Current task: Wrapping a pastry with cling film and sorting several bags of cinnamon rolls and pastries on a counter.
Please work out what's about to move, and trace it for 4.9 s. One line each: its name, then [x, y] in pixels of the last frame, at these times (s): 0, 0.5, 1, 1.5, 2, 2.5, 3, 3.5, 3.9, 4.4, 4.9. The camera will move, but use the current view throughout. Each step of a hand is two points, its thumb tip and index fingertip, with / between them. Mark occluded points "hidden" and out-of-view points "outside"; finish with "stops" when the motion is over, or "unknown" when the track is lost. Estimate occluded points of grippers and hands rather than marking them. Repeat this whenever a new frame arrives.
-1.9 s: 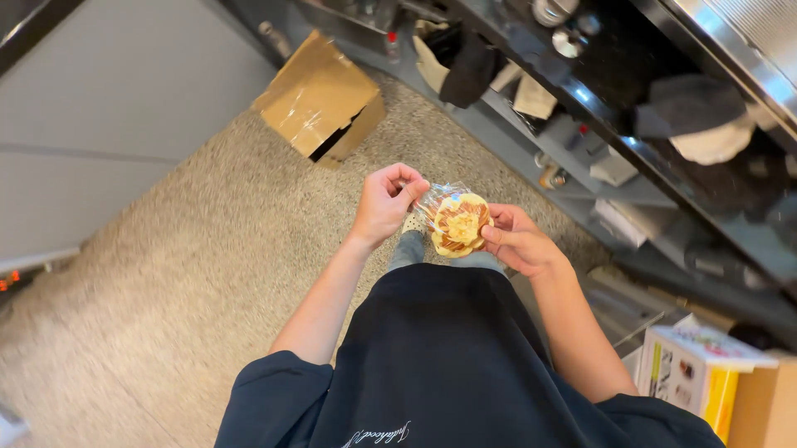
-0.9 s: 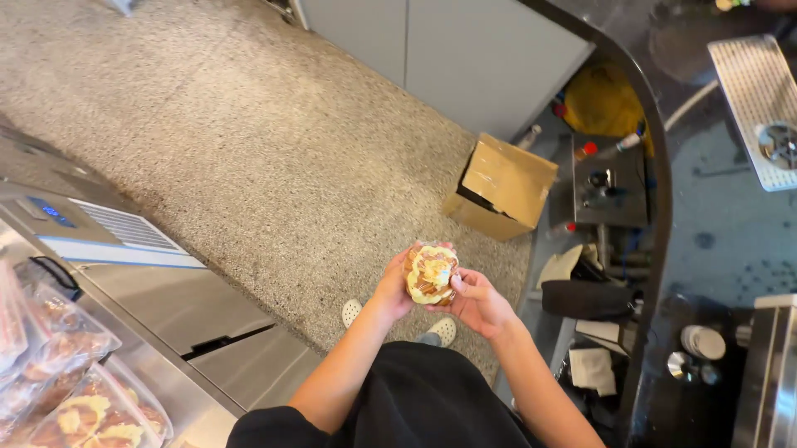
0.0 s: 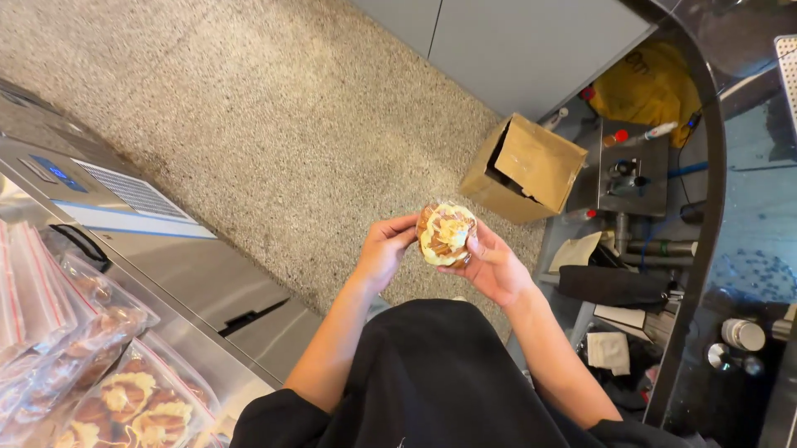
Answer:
cream-topped pastry in cling film: [446, 235] [437, 237] [405, 247] [378, 226] [373, 186] [352, 277] [354, 407] outside outside outside outside
left hand: [414, 230]/[424, 217] [406, 219]/[413, 194] [393, 231]/[399, 223] [388, 238]/[381, 206] [392, 206]/[355, 176] [387, 275]/[309, 270] [401, 390]/[319, 389] outside outside [225, 432]/outside [243, 439]/outside
right hand: [473, 237]/[451, 215] [458, 245]/[443, 224] [421, 261]/[415, 231] [407, 218]/[396, 213] [390, 137]/[359, 167] [333, 207]/[324, 264] [302, 347]/[301, 419] outside outside outside outside

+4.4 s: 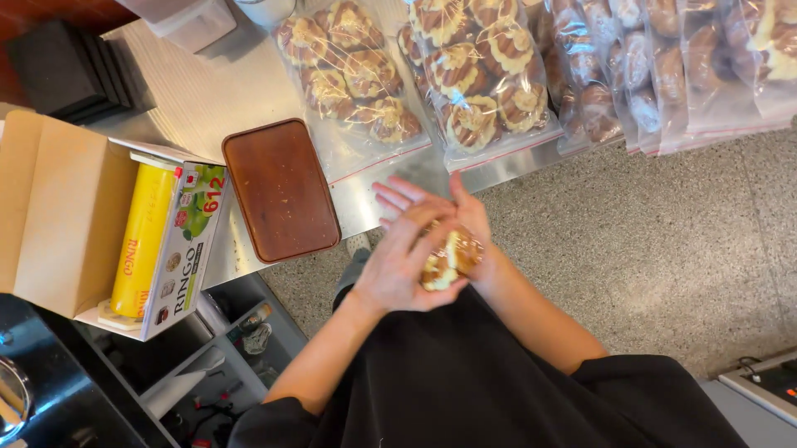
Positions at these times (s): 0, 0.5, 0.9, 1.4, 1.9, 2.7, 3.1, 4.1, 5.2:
cream-topped pastry in cling film: [450, 258] [425, 255] [350, 215] [389, 202] [371, 179] [358, 155] [346, 143] stops
left hand: [460, 279]/[453, 220] [439, 278]/[429, 218] [370, 235]/[347, 182] [375, 238]/[352, 182] [346, 221]/[332, 197] [341, 183]/[337, 182] [344, 184]/[339, 184] [334, 190]/[343, 170] [315, 183]/[311, 179]
right hand: [460, 170]/[386, 181] [433, 171]/[365, 184] [411, 196]/[384, 203] [400, 198]/[397, 190] [386, 174]/[384, 164] [381, 161]/[371, 156] [362, 163]/[361, 152] [397, 181]/[399, 179] [423, 141]/[419, 147]

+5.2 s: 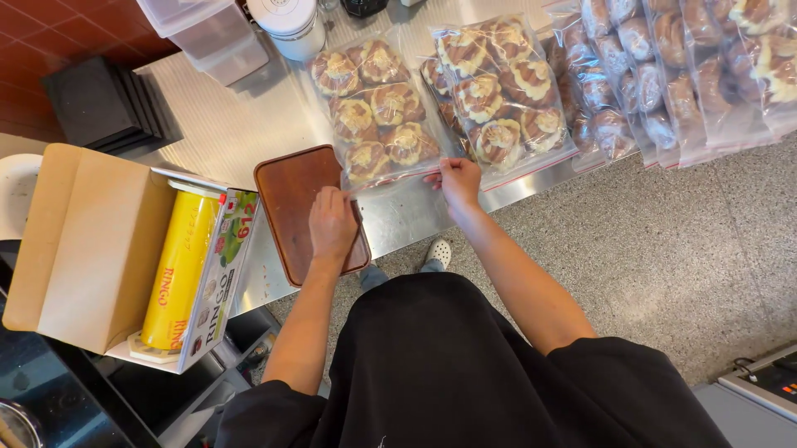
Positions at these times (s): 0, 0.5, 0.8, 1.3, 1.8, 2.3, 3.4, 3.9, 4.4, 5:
cream-topped pastry in cling film: [366, 162] [348, 175] stops
zip bag of cream-topped pastries: [374, 112] [365, 129] stops
left hand: [347, 200]/[345, 197] [337, 222]/[334, 228] [409, 200]/[411, 208] [411, 203]/[410, 211] [399, 200]/[401, 211] [392, 199]/[396, 210] [392, 201]/[393, 211] [383, 198]/[385, 207] [377, 198]/[382, 210] [368, 199]/[375, 212]
right hand: [443, 158]/[438, 164] [419, 199]/[416, 202] [419, 202]/[416, 204] [419, 203]/[418, 206] [414, 200]/[416, 204] [407, 201]/[411, 208] [399, 200]/[403, 208] [395, 197]/[399, 208] [392, 196]/[400, 204] [380, 199]/[385, 209]

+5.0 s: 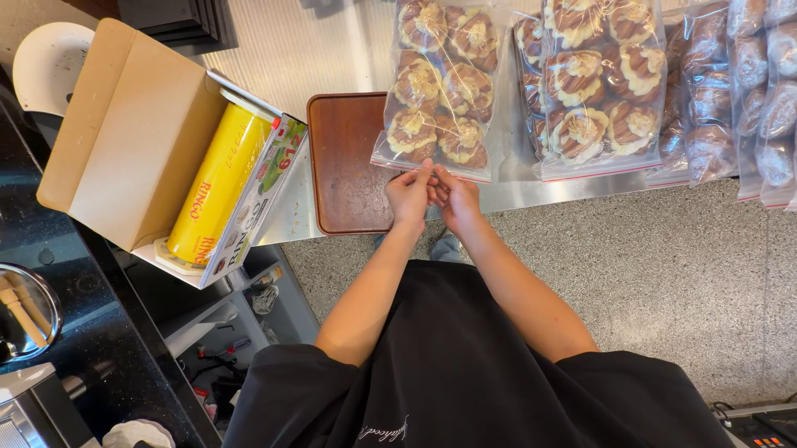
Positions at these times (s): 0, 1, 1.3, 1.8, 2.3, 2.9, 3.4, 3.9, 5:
left hand: [427, 163]/[430, 178] [416, 164]/[416, 174] [402, 159]/[407, 176] [397, 158]/[401, 173] [387, 154]/[389, 169] [407, 162]/[405, 174] [417, 167]/[414, 178] [424, 169]/[422, 179] [424, 170]/[423, 179]
right hand: [439, 166]/[441, 177] [427, 166]/[429, 172] [429, 167]/[428, 173] [415, 164]/[422, 175] [406, 163]/[412, 170] [429, 167]/[429, 173] [432, 171]/[437, 179] [436, 168]/[436, 176] [458, 168]/[457, 180]

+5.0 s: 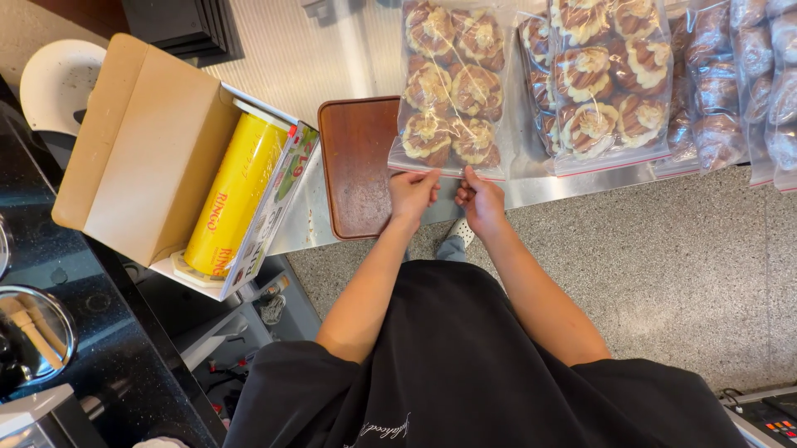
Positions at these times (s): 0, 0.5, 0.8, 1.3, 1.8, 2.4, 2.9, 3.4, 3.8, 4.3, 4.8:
cream-topped pastry in cling film: [426, 137] [427, 142] [429, 143] [465, 133] [475, 205] [570, 306] [752, 382] [752, 300] outside outside [730, 376]
zip bag of cream-topped pastries: [451, 90] [453, 93] [454, 94] [481, 103] [505, 169] [586, 231] [792, 292] [746, 187] outside outside [698, 304]
left hand: [436, 170]/[436, 179] [405, 172]/[410, 185] [401, 167]/[407, 178] [452, 172]/[444, 186] [424, 162]/[469, 179] [543, 204]/[564, 195] [759, 244]/[776, 233] [704, 169]/[717, 140] [789, 191]/[795, 157] outside [640, 316]/[620, 288]
right hand: [470, 167]/[469, 178] [476, 167]/[472, 165] [478, 152]/[466, 150] [528, 116]/[526, 111] [541, 188]/[542, 174] [743, 345]/[654, 272] outside outside outside outside outside/[740, 260]

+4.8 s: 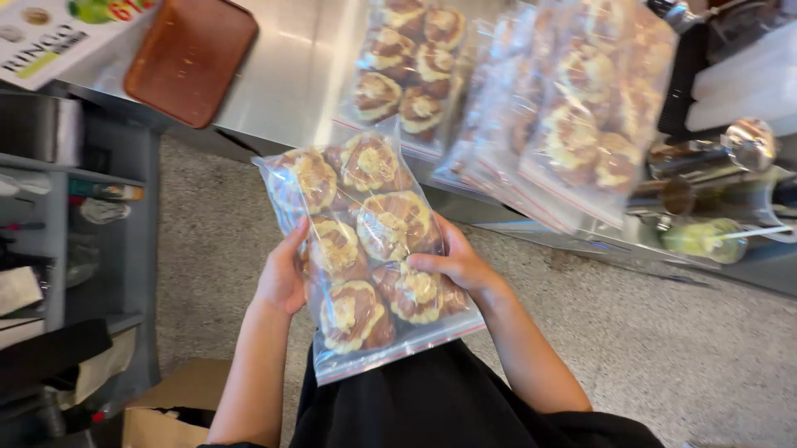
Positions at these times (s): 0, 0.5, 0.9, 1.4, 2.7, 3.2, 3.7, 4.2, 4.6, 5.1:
cream-topped pastry in cling film: [354, 316] [238, 168] [255, 121] [249, 124] stops
zip bag of cream-topped pastries: [367, 246] [265, 130] [283, 87] stops
second zip bag of cream-topped pastries: [600, 106] [600, 106] [600, 106] [600, 106] [593, 97] [570, 83] [583, 80] [593, 76] [569, 82] [584, 72]
left hand: [302, 223]/[322, 215] [241, 110]/[241, 110] [271, 72]/[252, 55] [414, 65]/[397, 34] [595, 83]/[511, 56] [568, 78]/[491, 46] [577, 97]/[521, 41] [576, 87]/[535, 40] [575, 67]/[517, 34] [593, 72]/[522, 19]
right hand: [412, 264]/[405, 210] [295, 144]/[316, 128] [303, 136]/[323, 116] [645, 182]/[639, 178] [629, 109]/[631, 92] [607, 93]/[604, 81] [624, 98]/[631, 70] [625, 103]/[653, 71] [621, 86]/[624, 69] [630, 91]/[640, 69]

